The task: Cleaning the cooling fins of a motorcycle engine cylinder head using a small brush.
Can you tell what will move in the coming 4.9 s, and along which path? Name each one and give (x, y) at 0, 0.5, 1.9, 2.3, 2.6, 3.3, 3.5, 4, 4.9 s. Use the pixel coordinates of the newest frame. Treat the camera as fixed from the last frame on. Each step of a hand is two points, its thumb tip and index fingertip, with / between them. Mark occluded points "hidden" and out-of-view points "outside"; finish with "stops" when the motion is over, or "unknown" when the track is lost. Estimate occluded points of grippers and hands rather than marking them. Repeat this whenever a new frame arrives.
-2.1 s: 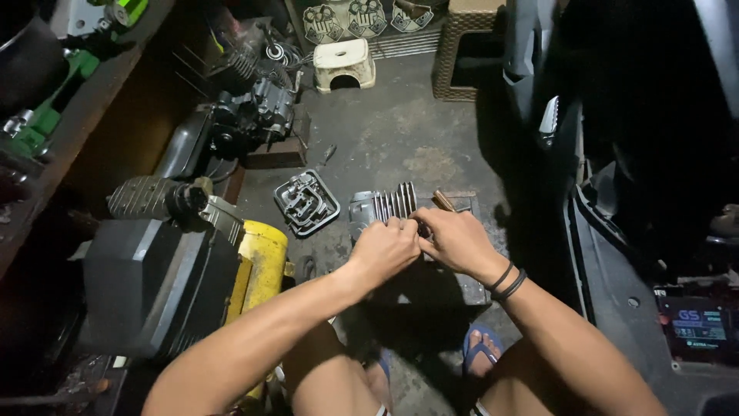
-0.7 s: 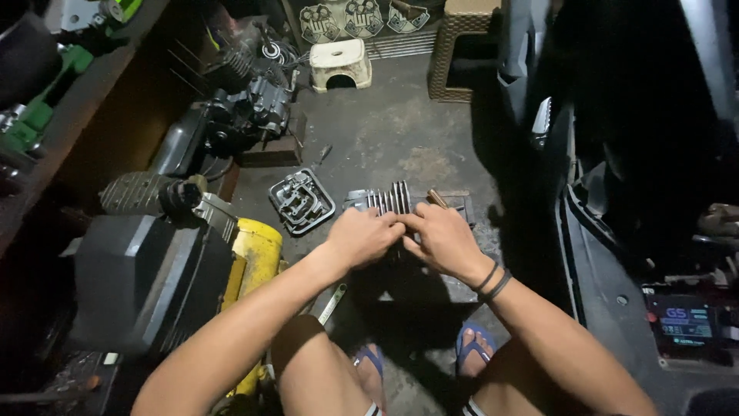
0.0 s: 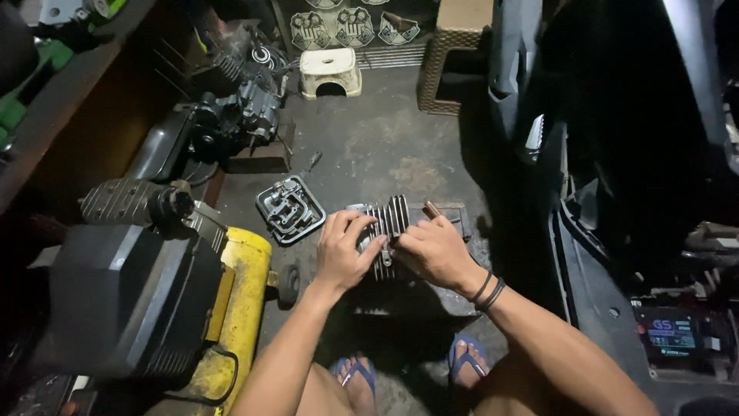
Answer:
left hand: (386, 238)/(375, 222) (390, 233)/(376, 207) (394, 231)/(381, 204) (394, 230)/(381, 203) (393, 230)/(381, 204) (393, 233)/(380, 206) (390, 232)/(367, 189) (390, 244)/(382, 213) (376, 248)/(362, 212)
right hand: (395, 254)/(406, 249) (396, 249)/(408, 251) (408, 247)/(405, 239) (413, 258)/(412, 255) (413, 258)/(414, 255) (405, 239)/(428, 248) (403, 240)/(425, 248) (408, 258)/(407, 247) (409, 254)/(411, 246)

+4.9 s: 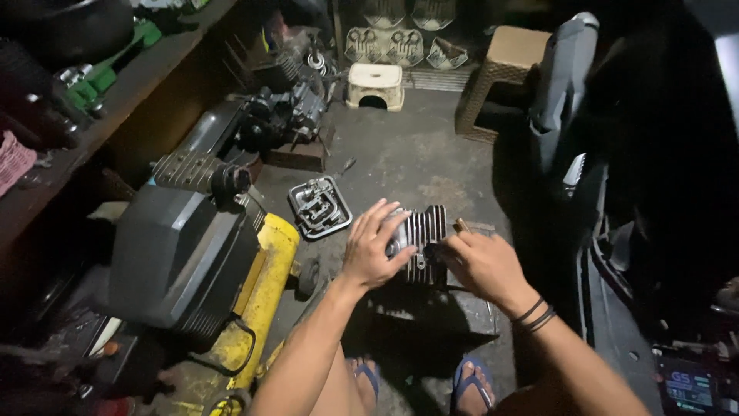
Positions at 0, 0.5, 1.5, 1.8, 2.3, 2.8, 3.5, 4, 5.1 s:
finned metal cylinder head: (417, 243) (413, 242) (415, 243) (417, 238) (419, 245) (419, 241) (420, 240) (423, 240) (395, 235)
left hand: (418, 247)/(408, 211) (414, 244)/(407, 213) (383, 234)/(371, 203) (414, 248)/(392, 196) (432, 243)/(421, 206) (426, 265)/(416, 210) (425, 282)/(425, 212) (424, 283)/(426, 215) (401, 272)/(401, 211)
right hand: (446, 257)/(450, 250) (440, 255)/(452, 259) (438, 256)/(447, 253) (441, 256)/(448, 251) (448, 264)/(451, 255) (444, 254)/(447, 249) (441, 242)/(449, 240) (446, 246)/(449, 241) (432, 243)/(436, 241)

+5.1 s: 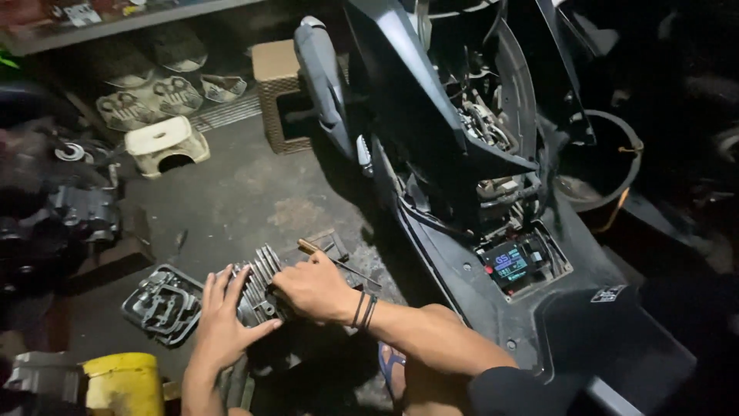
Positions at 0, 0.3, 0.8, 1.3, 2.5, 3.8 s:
left hand: (278, 325)/(246, 268) (281, 328)/(248, 270) (291, 332)/(257, 270) stops
right hand: (283, 289)/(287, 284) (280, 292)/(287, 288) (285, 293)/(293, 288) (284, 295)/(295, 291) (281, 296)/(275, 289) (273, 294)/(270, 292)

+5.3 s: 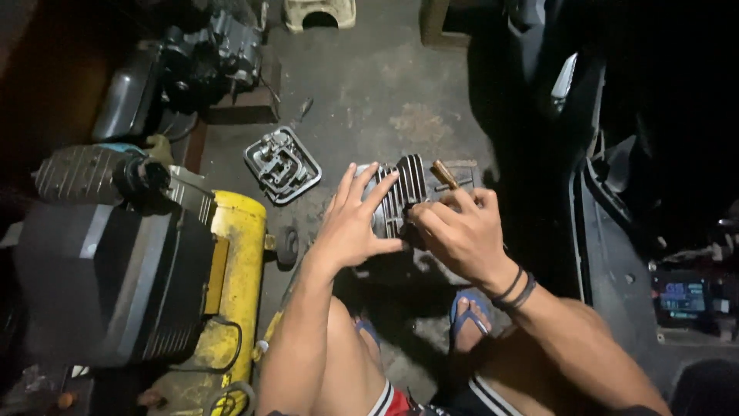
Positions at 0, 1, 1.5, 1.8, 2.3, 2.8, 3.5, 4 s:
small metal-handled brush: hidden hidden hidden (448, 201) (471, 181) (446, 203) hidden hidden
right hand: (421, 209)/(419, 211) (420, 208)/(420, 211) (423, 214)/(424, 211) (461, 206)/(462, 196) (481, 181)/(487, 174) (453, 210)/(452, 197) (417, 221)/(415, 215) (410, 221)/(414, 216)

